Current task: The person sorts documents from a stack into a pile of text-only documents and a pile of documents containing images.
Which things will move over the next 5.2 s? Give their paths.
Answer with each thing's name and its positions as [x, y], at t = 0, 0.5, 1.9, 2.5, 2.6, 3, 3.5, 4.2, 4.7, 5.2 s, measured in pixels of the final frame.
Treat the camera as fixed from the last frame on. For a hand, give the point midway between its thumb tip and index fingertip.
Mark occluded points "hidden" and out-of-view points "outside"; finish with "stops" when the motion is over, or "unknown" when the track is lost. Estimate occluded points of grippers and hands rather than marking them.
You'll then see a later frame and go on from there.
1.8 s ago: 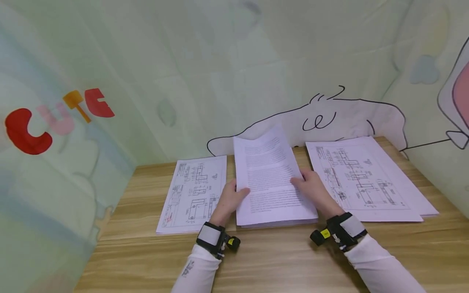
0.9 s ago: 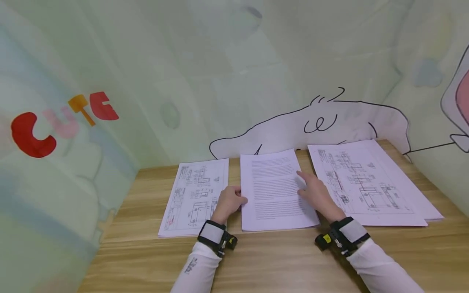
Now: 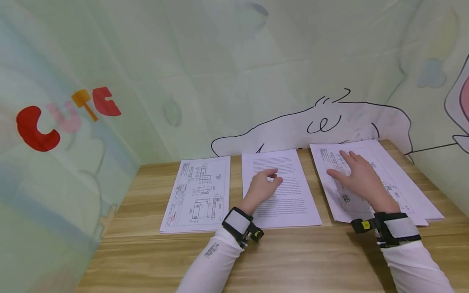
technical drawing sheet with red lines: [362, 181] [362, 181] [345, 173] [305, 166] [299, 167] [271, 170] [238, 164] [205, 174] [199, 191] [200, 194]
left hand: [285, 174] [314, 181] [321, 185] [284, 178] [277, 180] [250, 183] [220, 180] [188, 188] [180, 200] [178, 201]
right hand: [339, 160] [375, 164] [368, 161] [334, 156] [324, 162] [297, 172] [266, 170] [233, 184] [229, 188] [226, 201]

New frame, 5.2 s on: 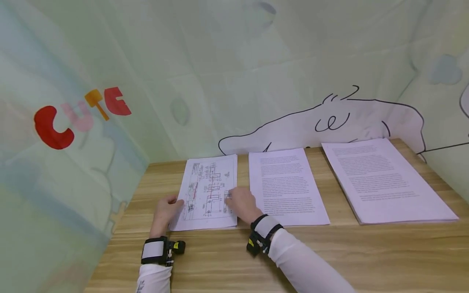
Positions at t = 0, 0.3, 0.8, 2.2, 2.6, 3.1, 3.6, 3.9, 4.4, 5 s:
printed text sheet: [377, 178] [377, 178] [377, 178] [377, 178] [377, 178] [372, 176] [363, 177] [356, 176] [340, 168] [304, 160]
left hand: [186, 199] [184, 197] [190, 181] [295, 180] [316, 185] [337, 191] [346, 192] [346, 192] [320, 187] [283, 181]
right hand: [232, 199] [230, 201] [239, 184] [364, 164] [391, 171] [394, 177] [385, 179] [377, 179] [367, 168] [333, 164]

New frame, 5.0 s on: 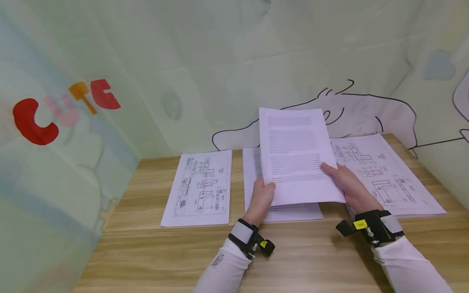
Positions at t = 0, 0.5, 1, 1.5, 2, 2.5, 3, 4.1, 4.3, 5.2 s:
printed text sheet: [298, 156] [283, 159] [276, 173] [277, 180] stops
technical drawing sheet: [374, 172] [374, 172] [374, 172] [374, 172] [374, 172] [374, 172] [374, 172] [369, 174] [365, 174] [351, 171]
left hand: [278, 177] [266, 179] [258, 189] [253, 191] [251, 189] [250, 181] [258, 178] [323, 188] [330, 189] [327, 187]
right hand: [327, 160] [311, 167] [304, 176] [310, 180] [311, 186] [324, 173] [372, 154] [390, 174] [387, 175] [371, 169]

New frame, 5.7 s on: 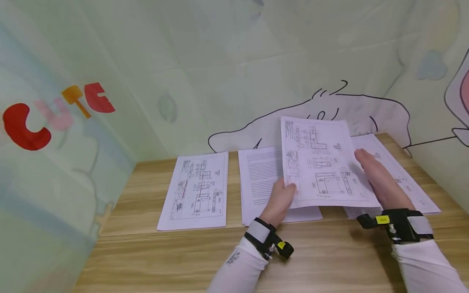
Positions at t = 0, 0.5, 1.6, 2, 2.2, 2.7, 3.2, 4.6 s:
technical drawing sheet: [323, 163] [293, 167] [217, 172] [199, 185] [198, 189] stops
left hand: [301, 179] [271, 183] [198, 187] [179, 194] [178, 196] [173, 196] [174, 184] [256, 171]
right hand: [362, 151] [321, 161] [246, 172] [231, 185] [227, 187] [226, 194] [236, 186] [367, 163]

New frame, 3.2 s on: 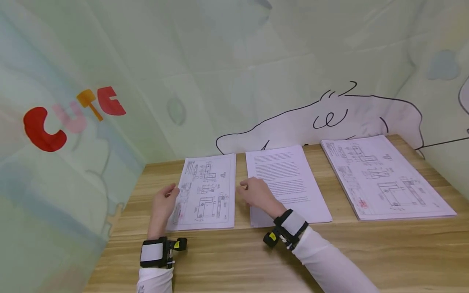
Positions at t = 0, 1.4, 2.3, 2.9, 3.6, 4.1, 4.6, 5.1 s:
technical drawing sheet with red stamp: [376, 175] [376, 175] [376, 175] [367, 176] [362, 175] [350, 166] [315, 164] [287, 168]
left hand: [182, 185] [264, 172] [294, 187] [331, 188] [347, 192] [326, 185] [293, 185] [263, 175]
right hand: [243, 187] [378, 165] [398, 171] [388, 175] [386, 174] unknown

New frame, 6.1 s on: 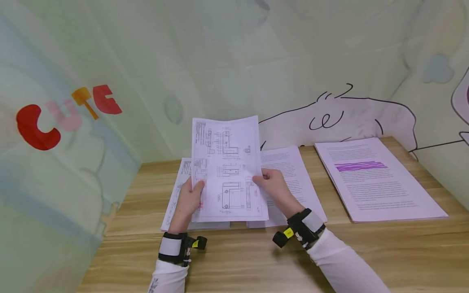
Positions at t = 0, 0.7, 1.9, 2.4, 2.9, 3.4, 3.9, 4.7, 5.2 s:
technical drawing sheet with red stamp: [228, 169] [201, 186] [201, 190] stops
left hand: [208, 177] [179, 192] [178, 188] [193, 178] [218, 172] [241, 175] [249, 179] [278, 183] [319, 190]
right hand: [258, 176] [231, 188] [232, 194] [243, 178] [282, 165] [325, 162] [373, 158] [391, 171] [387, 172]

